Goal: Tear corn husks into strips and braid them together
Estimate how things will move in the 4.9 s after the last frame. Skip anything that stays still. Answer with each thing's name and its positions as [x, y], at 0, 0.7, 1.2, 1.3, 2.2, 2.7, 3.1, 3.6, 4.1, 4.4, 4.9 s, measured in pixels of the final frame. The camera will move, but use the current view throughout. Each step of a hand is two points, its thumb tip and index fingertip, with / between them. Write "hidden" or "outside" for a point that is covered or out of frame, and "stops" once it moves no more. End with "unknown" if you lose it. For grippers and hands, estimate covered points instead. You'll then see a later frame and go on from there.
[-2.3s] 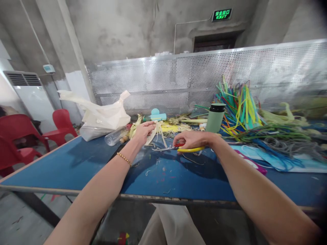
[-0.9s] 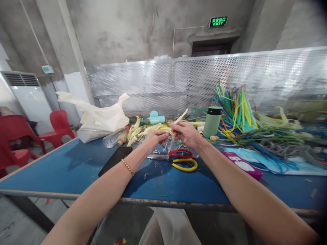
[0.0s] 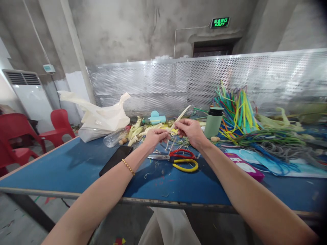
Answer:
pale corn husk braid: [170, 131] [171, 130] [170, 129] [170, 129] [162, 134] [169, 133] [168, 133] [168, 133] [172, 133] stops
left hand: [170, 133]/[171, 134] [171, 133]/[171, 134] [171, 133]/[170, 138] [170, 133]/[170, 137] [164, 132]/[163, 131] [169, 132]/[167, 133] [169, 133]/[167, 136] [167, 134]/[167, 133] [172, 141]/[175, 139] [173, 141]/[174, 139] [172, 136]/[172, 135]
right hand: [174, 123]/[176, 126] [172, 126]/[173, 127] [172, 125]/[172, 127] [172, 126]/[171, 129] [167, 138]/[164, 139] [178, 129]/[172, 130] [168, 135]/[168, 136] [176, 128]/[174, 126] [173, 130]/[168, 127] [171, 132]/[167, 126] [171, 130]/[173, 136]

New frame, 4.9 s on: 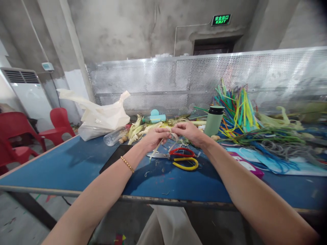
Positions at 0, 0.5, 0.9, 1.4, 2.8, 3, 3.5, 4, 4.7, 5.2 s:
pale corn husk braid: [171, 134] [171, 134] [169, 134] [167, 134] [164, 132] [166, 132] [166, 132] [169, 133] [168, 132] [171, 134]
left hand: [172, 135]/[172, 133] [172, 133]/[170, 134] [172, 132]/[168, 134] [169, 131]/[165, 132] [167, 128]/[165, 128] [168, 129]/[166, 130] [168, 129]/[167, 129] [171, 131]/[169, 132] [169, 131]/[167, 130] [173, 136]/[172, 135]
right hand: [171, 129]/[174, 134] [170, 131]/[174, 136] [168, 134]/[170, 138] [168, 135]/[170, 138] [166, 130]/[168, 135] [166, 131]/[167, 133] [167, 127]/[170, 132] [169, 128]/[175, 129] [167, 129]/[170, 133] [169, 130]/[171, 133]

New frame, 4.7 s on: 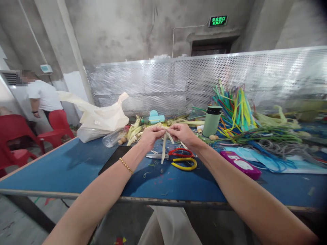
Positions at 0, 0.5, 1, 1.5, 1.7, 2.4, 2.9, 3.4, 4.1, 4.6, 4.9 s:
left hand: [167, 132]/[165, 131] [171, 137]/[171, 135] [171, 139]/[170, 137] [171, 135]/[168, 136] [170, 135]/[168, 136] [171, 137]/[167, 138] [170, 136]/[167, 136] [169, 133]/[165, 133] [167, 132]/[165, 131] stops
right hand: [166, 130]/[169, 134] [167, 131]/[169, 134] [166, 133]/[167, 133] [168, 126]/[167, 132] [169, 129]/[173, 139] [169, 136]/[172, 139] [169, 135]/[170, 137] [172, 125]/[173, 126] [167, 134]/[169, 139] [167, 134]/[169, 136] [166, 135]/[167, 136]

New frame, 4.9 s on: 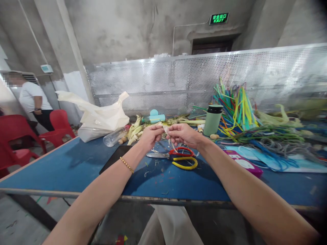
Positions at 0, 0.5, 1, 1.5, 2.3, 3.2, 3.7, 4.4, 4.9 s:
left hand: [167, 130]/[164, 129] [166, 127]/[165, 126] [167, 127]/[166, 126] [166, 125]/[164, 126] [172, 130]/[169, 134] [169, 129]/[167, 128] [169, 128]/[167, 116] [165, 128]/[164, 126] [165, 127]/[167, 129]
right hand: [166, 134]/[168, 135] [166, 128]/[167, 131] [170, 122]/[169, 125] [179, 117]/[180, 125] [171, 127]/[171, 128] [172, 124]/[170, 125] [167, 123]/[168, 120] [171, 120]/[173, 127] [169, 121]/[168, 126]

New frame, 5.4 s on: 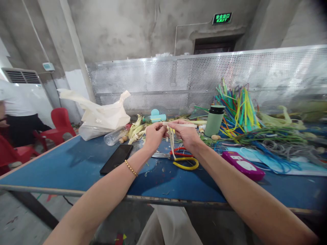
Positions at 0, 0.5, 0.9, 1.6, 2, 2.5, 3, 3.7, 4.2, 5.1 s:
pale corn husk braid: [169, 128] [170, 128] [169, 127] [166, 127] [164, 127] [168, 128] [169, 129] [163, 127] [161, 127] [167, 127]
left hand: [167, 126]/[168, 129] [170, 127]/[171, 129] [169, 126]/[170, 130] [165, 125]/[166, 127] [165, 124]/[165, 125] [169, 126]/[169, 127] [171, 126]/[171, 128] [165, 125]/[162, 124] [161, 125]/[159, 124] [166, 126]/[164, 126]
right hand: [167, 123]/[172, 126] [167, 122]/[173, 126] [168, 122]/[173, 127] [169, 126]/[168, 128] [168, 125]/[168, 129] [167, 124]/[170, 128] [168, 125]/[171, 128] [169, 126]/[170, 130] [175, 129]/[174, 131] [166, 127]/[166, 125]

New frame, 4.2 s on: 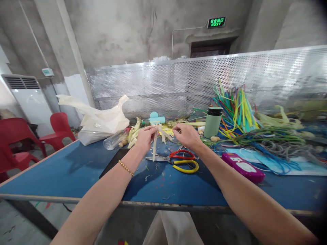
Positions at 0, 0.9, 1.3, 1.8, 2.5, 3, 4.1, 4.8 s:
pale corn husk braid: [159, 130] [166, 130] [166, 130] [161, 132] [167, 131] stops
left hand: [160, 128]/[158, 128] [165, 130]/[163, 129] [165, 131]/[164, 129] [162, 133]/[159, 131] [166, 131]/[165, 131] [167, 132]/[166, 132] [170, 133]/[168, 134] [169, 131]/[166, 133]
right hand: [174, 132]/[173, 134] [165, 130]/[165, 129] [165, 130]/[168, 126] [163, 136]/[160, 137] [167, 128]/[169, 127] [169, 128]/[170, 128] stops

